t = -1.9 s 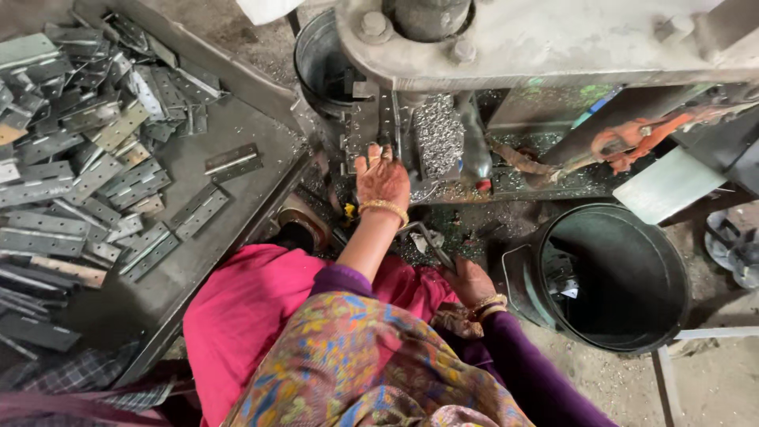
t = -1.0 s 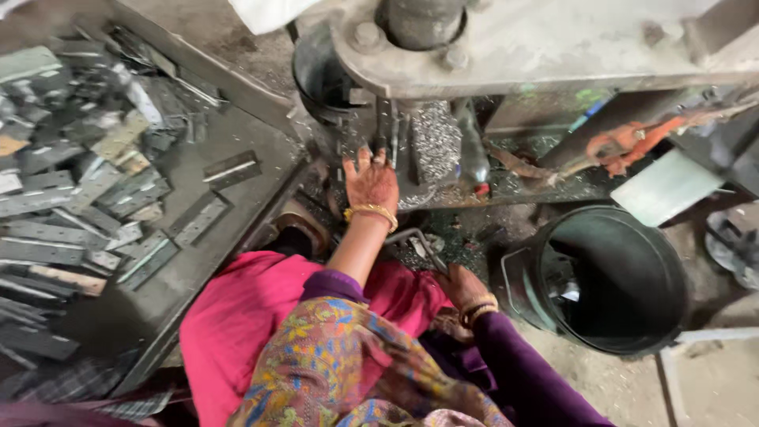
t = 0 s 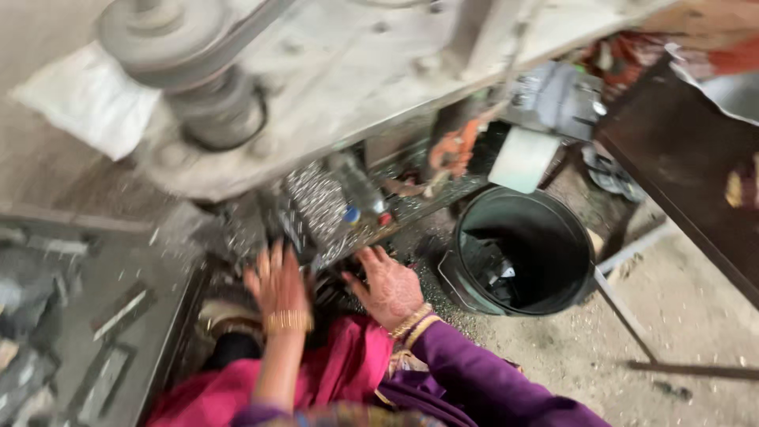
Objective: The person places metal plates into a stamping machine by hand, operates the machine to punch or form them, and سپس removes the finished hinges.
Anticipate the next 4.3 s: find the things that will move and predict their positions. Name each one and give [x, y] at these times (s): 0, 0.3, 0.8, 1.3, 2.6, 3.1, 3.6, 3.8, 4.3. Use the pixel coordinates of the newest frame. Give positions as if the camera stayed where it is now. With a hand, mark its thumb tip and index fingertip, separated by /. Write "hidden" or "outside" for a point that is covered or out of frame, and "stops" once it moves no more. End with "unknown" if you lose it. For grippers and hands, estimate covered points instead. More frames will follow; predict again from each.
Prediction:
bent metal lever handle: [338, 273] [333, 278] [352, 268] [364, 277] [375, 282] [373, 290] [358, 282] [362, 281] [368, 288]
steel hinge: [285, 228] [275, 220] [291, 229] [277, 213] [263, 202] stops
steel hinge: [121, 312] [121, 312] [121, 312] [121, 312] [101, 324] [137, 314] [215, 256] [270, 253] [260, 234]
left hand: [294, 263]/[287, 237] [296, 249]/[294, 245] [306, 251]/[299, 247] [296, 243]/[293, 238] [201, 280]/[189, 274] [179, 305]/[151, 299] [265, 241]/[263, 236] [317, 258]/[309, 245] [304, 242]/[299, 239]
right hand: [353, 279]/[365, 261] [342, 268]/[351, 256] [367, 280]/[379, 257] [384, 299]/[396, 292] [402, 307]/[413, 300] [400, 335]/[400, 312] [375, 300]/[379, 278] [380, 308]/[386, 281] [387, 308]/[392, 290]

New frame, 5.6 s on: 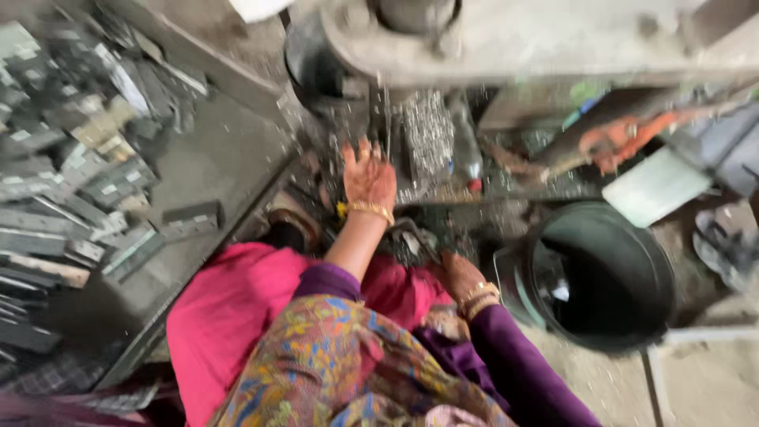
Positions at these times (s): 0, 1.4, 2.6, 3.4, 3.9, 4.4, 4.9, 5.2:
steel hinge: [379, 121] [398, 166] [393, 140] [391, 123] [382, 120] stops
steel hinge: [192, 221] [192, 221] [192, 221] [192, 221] [192, 221] [192, 221] [207, 203] [265, 172]
left hand: [390, 169]/[384, 161] [405, 210]/[382, 185] [391, 180]/[387, 174] [388, 157]/[385, 146] [386, 153]/[383, 148] [370, 157]/[368, 138] [205, 206]/[206, 209] [257, 181]/[259, 170]
right hand: [430, 266]/[443, 262] [429, 253]/[443, 247] [431, 270]/[446, 268] [428, 271]/[445, 267] [427, 273]/[441, 274] [433, 275]/[440, 266] [441, 209]/[457, 210] [435, 240]/[456, 221]

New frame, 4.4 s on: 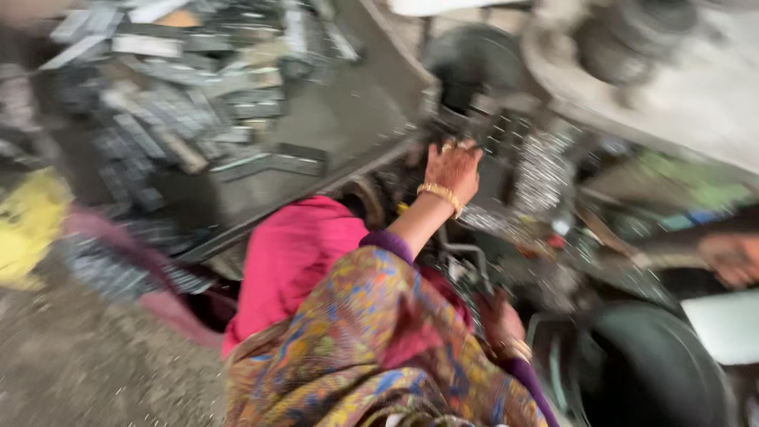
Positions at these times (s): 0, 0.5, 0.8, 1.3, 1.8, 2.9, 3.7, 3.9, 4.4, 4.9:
bent metal lever handle: [483, 268] [499, 252] [494, 263] [490, 267] [483, 263] [474, 268] [525, 255] [517, 250] [508, 243] [480, 267]
steel hinge: [298, 159] [310, 153] [381, 145] [485, 184] [493, 158] [497, 144] [493, 210] [513, 141] [494, 162] [493, 160]
left hand: [469, 167]/[473, 150] [297, 155]/[295, 158] [356, 151]/[361, 141] [473, 210]/[468, 205] [478, 190]/[476, 179] [482, 170]/[478, 162] [469, 230]/[475, 215] [507, 186]/[510, 179] [479, 198]/[475, 187] [477, 189]/[476, 181]
right hand: [476, 300]/[484, 294] [523, 240]/[537, 247] [502, 267]/[528, 258] [480, 287]/[500, 278] [481, 286]/[490, 291] [471, 293]/[484, 296] [537, 248]/[553, 246] [535, 245]/[546, 245] [521, 250]/[536, 248] [483, 295]/[495, 302]

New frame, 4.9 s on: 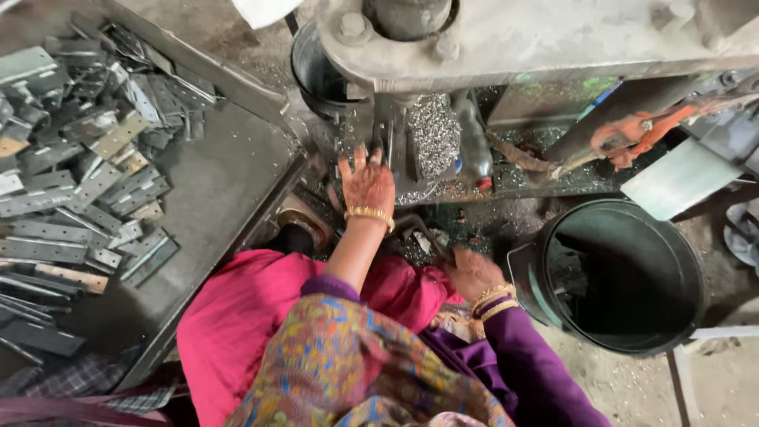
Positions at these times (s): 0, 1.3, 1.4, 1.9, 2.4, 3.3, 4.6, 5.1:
bent metal lever handle: [429, 237] [426, 239] [431, 238] [420, 234] [424, 232] [433, 236] [420, 223] [424, 235]
steel hinge: [387, 136] [378, 109] stops
steel hinge: [138, 191] [138, 191] [138, 191] [138, 191] [125, 177] [225, 209] [377, 147] [378, 146]
left hand: [386, 170]/[384, 162] [341, 153]/[337, 136] [266, 177]/[270, 179] [191, 200]/[182, 195] [145, 187]/[142, 187] [218, 217]/[201, 200] [406, 179]/[382, 158] [383, 170]/[378, 158]
right hand: [442, 263]/[457, 264] [448, 264]/[453, 256] [455, 241]/[463, 233] [437, 217]/[450, 213] [440, 223]/[452, 220] [448, 226]/[456, 224] [429, 239]/[448, 217] [436, 258]/[448, 258]

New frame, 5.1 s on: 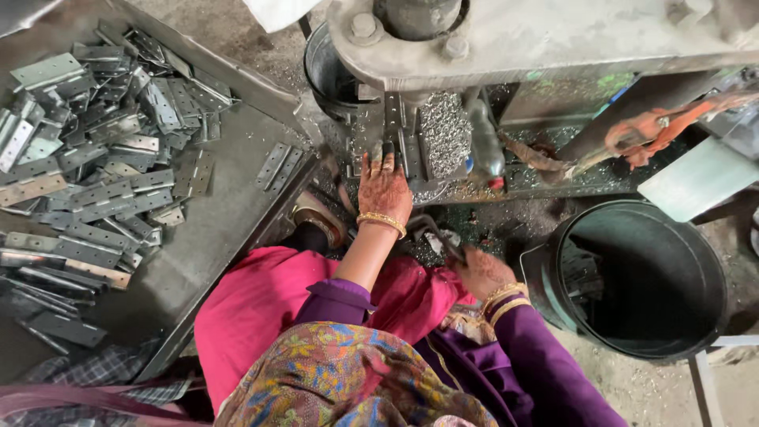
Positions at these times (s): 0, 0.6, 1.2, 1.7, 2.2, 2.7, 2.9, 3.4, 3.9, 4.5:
steel hinge: [396, 149] [395, 141] [400, 142] [387, 128] [392, 132] [398, 133] [394, 119] [394, 123] [391, 121] [388, 119]
left hand: [401, 173]/[396, 161] [402, 175]/[394, 158] [396, 174]/[393, 161] [393, 166]/[391, 153] [394, 168]/[394, 154] [397, 167]/[395, 157] [395, 154]/[393, 144] [394, 155]/[392, 143] [394, 159]/[390, 149] [396, 141]/[394, 134]
right hand: [453, 260]/[465, 260] [452, 261]/[463, 260] [445, 270]/[459, 272] [446, 267]/[461, 265] [446, 260]/[460, 264] [447, 271]/[463, 273] [452, 264]/[462, 264] [450, 266]/[464, 270] [449, 270]/[461, 271] [451, 277]/[462, 274]

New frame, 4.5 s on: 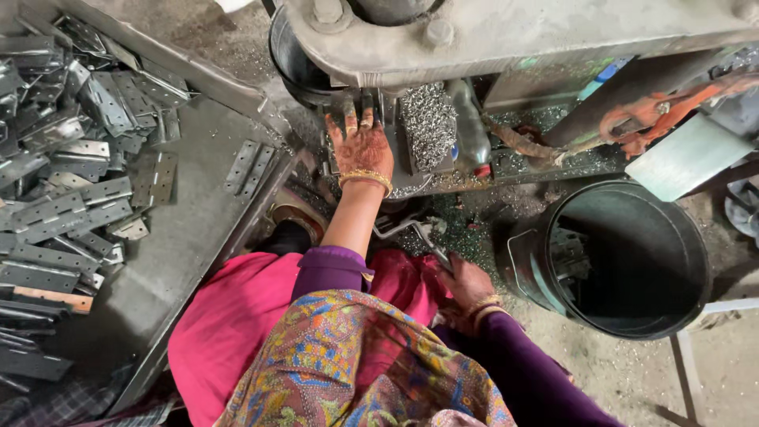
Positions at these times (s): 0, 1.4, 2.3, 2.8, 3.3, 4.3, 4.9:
bent metal lever handle: [427, 241] [427, 211] [427, 239] [430, 241] [435, 240] [427, 237] [427, 232]
steel hinge: [372, 107] [386, 164] [376, 134] [381, 129] [385, 126] [377, 110] [377, 96]
left hand: [381, 130]/[378, 122] [384, 192]/[381, 176] [379, 166]/[375, 155] [380, 156]/[378, 145] [382, 161]/[381, 151] [378, 149]/[377, 133] [385, 132]/[383, 124]
right hand: [439, 269]/[450, 265] [440, 210]/[454, 201] [433, 262]/[449, 256] [434, 261]/[452, 259] [438, 261]/[454, 259] [434, 262]/[447, 261] [433, 260]/[449, 254]

